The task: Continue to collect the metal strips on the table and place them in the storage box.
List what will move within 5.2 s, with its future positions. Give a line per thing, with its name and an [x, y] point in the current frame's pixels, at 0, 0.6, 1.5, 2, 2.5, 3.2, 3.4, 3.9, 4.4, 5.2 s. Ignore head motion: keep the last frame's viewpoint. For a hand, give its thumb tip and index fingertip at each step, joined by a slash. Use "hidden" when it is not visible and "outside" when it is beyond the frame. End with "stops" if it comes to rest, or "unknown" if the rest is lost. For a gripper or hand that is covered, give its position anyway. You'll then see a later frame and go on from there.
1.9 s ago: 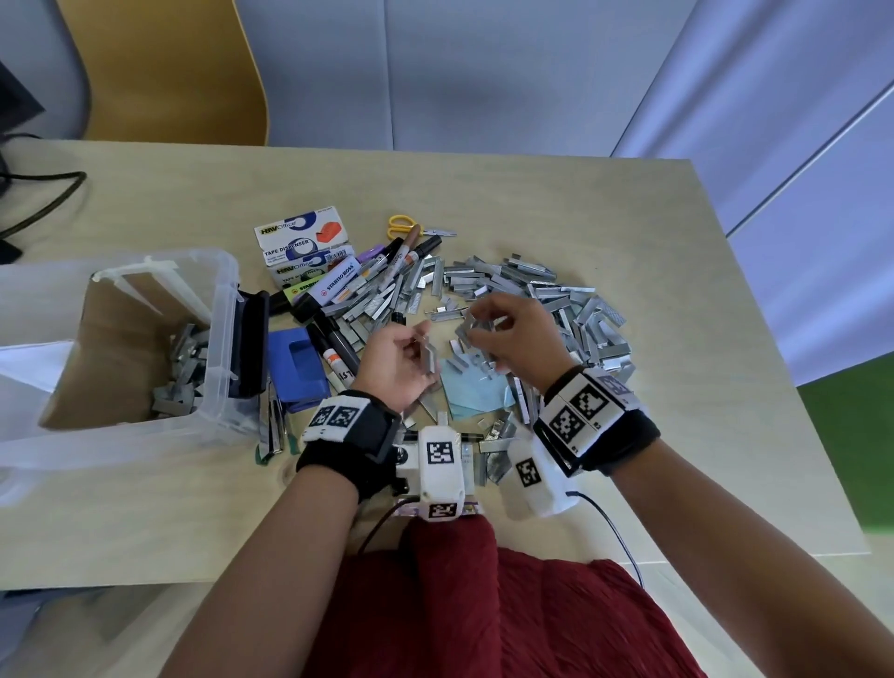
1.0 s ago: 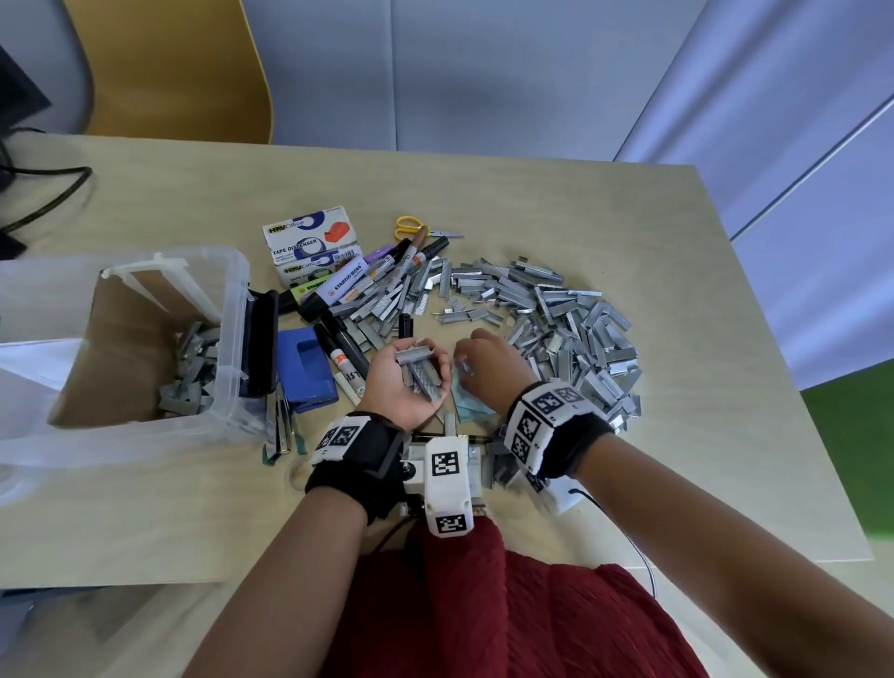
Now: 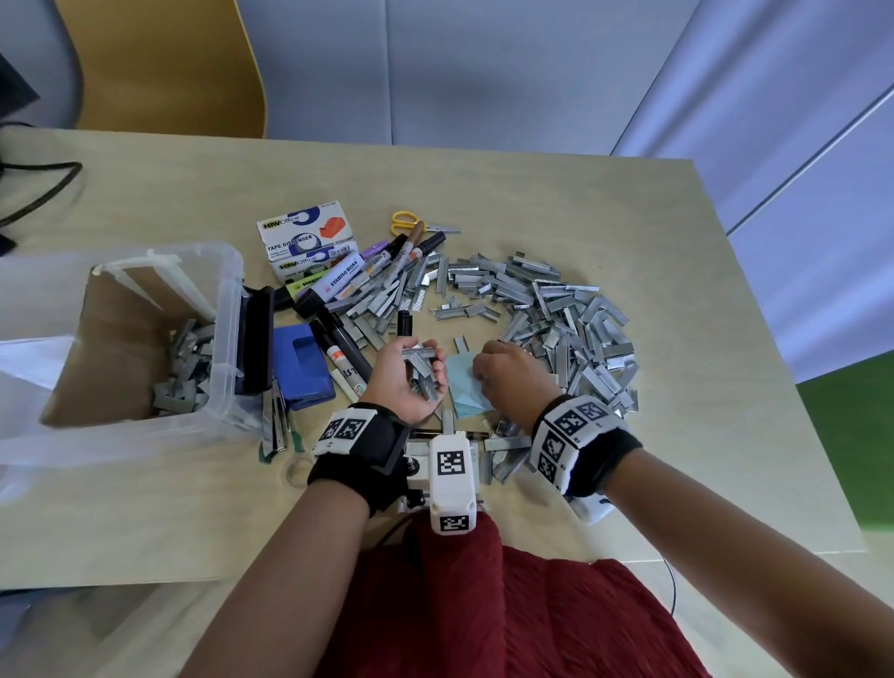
bunch of metal staple strips: [422, 372] [441, 378] [418, 365] [432, 378] [417, 373] [396, 359] [384, 360] [400, 345] [432, 316] [400, 283]
small bunch of metal staple strips: hidden hidden hidden hidden hidden hidden hidden [514, 290] [515, 282] [518, 265]
left hand: [419, 342]/[433, 345] [440, 348]/[460, 354] [416, 338]/[435, 340] [434, 347]/[451, 358] [422, 344]/[437, 354] [397, 320]/[418, 319] [386, 323]/[405, 325] [403, 310]/[420, 313] [437, 283]/[451, 298] [402, 250]/[420, 255]
right hand: [483, 372]/[471, 371] [454, 358]/[450, 359] [481, 378]/[475, 381] [449, 351]/[442, 352] [476, 381]/[462, 371] [473, 301]/[482, 307] [448, 329]/[473, 336] [510, 266]/[508, 277] [511, 319]/[519, 319] [511, 255]/[521, 275]

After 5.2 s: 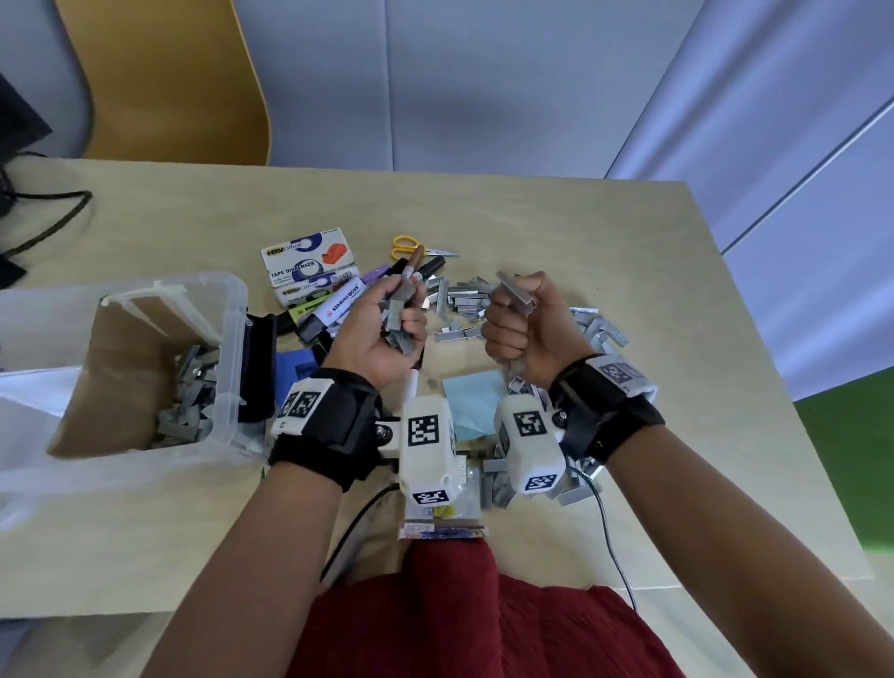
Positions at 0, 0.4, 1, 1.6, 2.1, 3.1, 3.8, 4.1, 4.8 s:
bunch of metal staple strips: [398, 317] [132, 327] [51, 413] [51, 413] hidden hidden hidden hidden hidden
small bunch of metal staple strips: [514, 294] [368, 297] [183, 335] hidden hidden hidden hidden hidden hidden
bunch of metal staple strips: hidden hidden hidden hidden hidden hidden hidden [433, 350] [381, 364]
left hand: [401, 278]/[418, 283] [184, 265]/[198, 271] [77, 280]/[127, 293] [99, 282]/[114, 272] [425, 285]/[433, 288] [445, 339]/[453, 327] [435, 310]/[452, 317] [413, 328]/[440, 328] [368, 339]/[387, 339]
right hand: [507, 284]/[517, 303] [348, 276]/[336, 290] [167, 297]/[160, 319] [242, 297]/[211, 316] [487, 329]/[484, 335] [492, 336]/[485, 335] [470, 311]/[468, 312] [458, 303]/[456, 304] [459, 332]/[456, 337]

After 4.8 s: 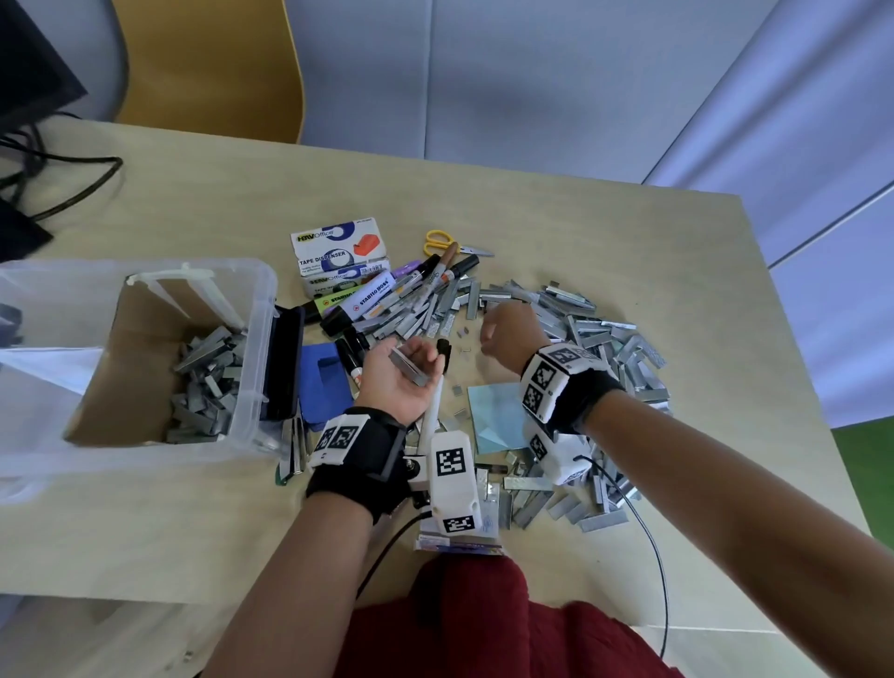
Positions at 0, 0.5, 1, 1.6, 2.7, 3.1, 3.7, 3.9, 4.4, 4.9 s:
bunch of metal staple strips: [408, 366] [414, 366] [398, 368] [425, 359] [417, 357] [398, 368] [406, 374] [401, 375] [418, 372] [400, 383]
left hand: [397, 338]/[418, 341] [405, 337]/[428, 340] [389, 340]/[412, 344] [417, 329]/[437, 338] [410, 325]/[427, 338] [387, 334]/[407, 347] [396, 340]/[418, 353] [391, 342]/[411, 353] [406, 338]/[430, 349] [390, 341]/[413, 360]
right hand: [491, 339]/[486, 343] [462, 322]/[460, 327] [469, 343]/[464, 345] [443, 325]/[437, 327] [444, 313]/[450, 319] [468, 326]/[462, 333] [468, 338]/[453, 336] [474, 341]/[463, 345] [477, 326]/[462, 320] [462, 348]/[460, 347]

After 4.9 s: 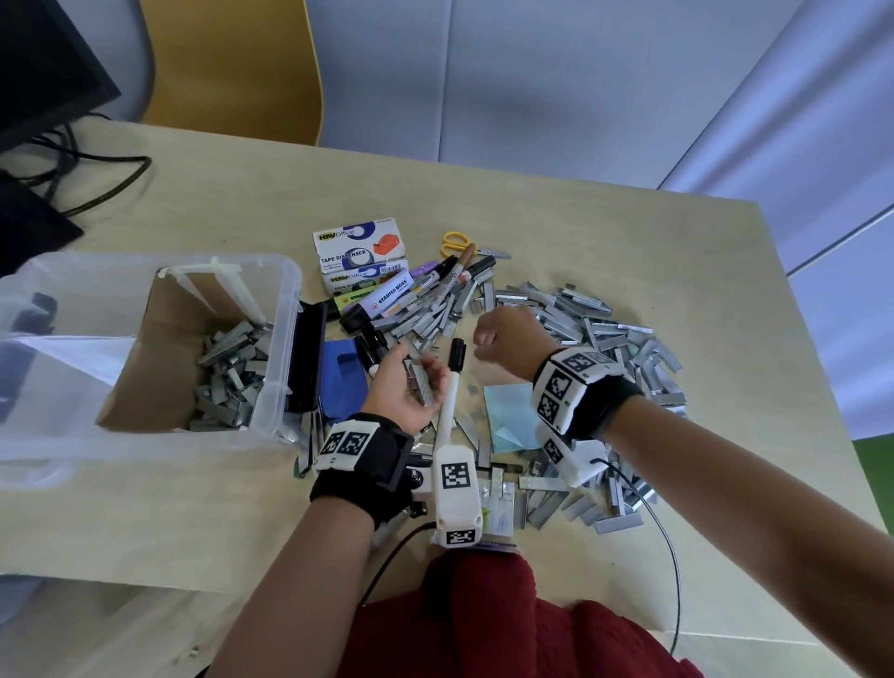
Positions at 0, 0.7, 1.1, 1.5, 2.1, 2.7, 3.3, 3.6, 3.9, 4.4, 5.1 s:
bunch of metal staple strips: [418, 380] [417, 393] [430, 394] [417, 397] [451, 386] [465, 379] [460, 382] [463, 380] [453, 377] [446, 379] [451, 360]
left hand: [408, 339]/[430, 358] [419, 349]/[429, 373] [431, 356]/[445, 377] [413, 359]/[428, 378] [451, 346]/[465, 369] [459, 341]/[481, 364] [455, 342]/[475, 361] [460, 339]/[484, 358] [451, 341]/[468, 359] [438, 339]/[462, 357] [453, 321]/[460, 342]
right hand: [479, 348]/[477, 346] [477, 389]/[479, 383] [458, 360]/[459, 357] [475, 414]/[476, 406] [536, 346]/[523, 335] [523, 353]/[518, 351] [524, 367]/[515, 365] [491, 352]/[481, 352] [493, 340]/[489, 341] [480, 352]/[488, 348] [517, 309]/[506, 296]

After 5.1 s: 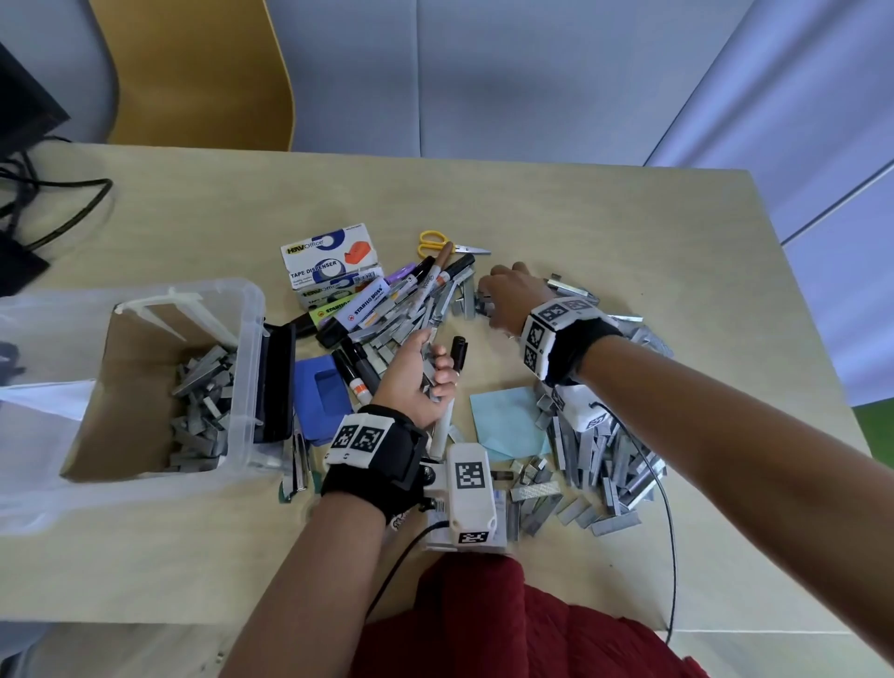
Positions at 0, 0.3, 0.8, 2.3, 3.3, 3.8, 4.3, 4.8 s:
bunch of metal staple strips: [429, 372] [427, 372] [433, 379] [116, 425] hidden hidden hidden hidden
small bunch of metal staple strips: [485, 302] [483, 312] [512, 300] [145, 426] hidden hidden hidden hidden
left hand: [431, 328]/[437, 352] [428, 332]/[437, 355] [433, 334]/[442, 358] [97, 366]/[137, 364] [345, 349]/[368, 360] [471, 453]/[460, 449] [466, 434]/[476, 436] [450, 400]/[476, 422]
right hand: [498, 308]/[487, 294] [488, 316]/[488, 302] [515, 285]/[500, 289] [154, 401]/[122, 406] [428, 399]/[417, 398] [520, 492]/[507, 471] [524, 478]/[522, 453] [450, 434]/[457, 417]

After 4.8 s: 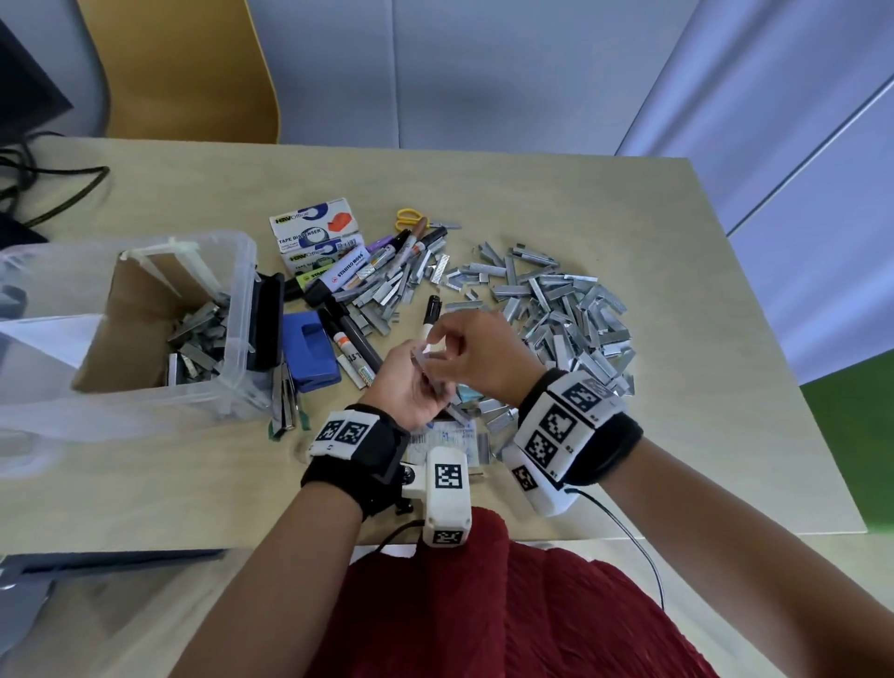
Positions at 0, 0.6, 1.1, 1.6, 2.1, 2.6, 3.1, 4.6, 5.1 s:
few metal staple strips: [423, 368] [370, 371] [354, 374] [342, 386] [328, 393] [348, 383] [366, 375] [324, 385] hidden
white marker with black cap: [427, 328] [427, 328] [427, 328] [427, 328] [425, 336] [442, 342] [442, 342] [442, 342] hidden
left hand: [425, 341]/[448, 355] [370, 333]/[381, 349] [355, 344]/[362, 364] [335, 354]/[355, 363] [321, 348]/[331, 381] [365, 374]/[355, 379] [376, 336]/[388, 356] [340, 385]/[329, 403] [356, 350]/[345, 355]
right hand: [424, 358]/[430, 346] [443, 401]/[453, 391] [433, 368]/[449, 363] [422, 373]/[445, 377] [401, 363]/[409, 365] [404, 379]/[412, 366] [415, 364]/[421, 364] [368, 375]/[374, 365] [399, 328]/[401, 344]

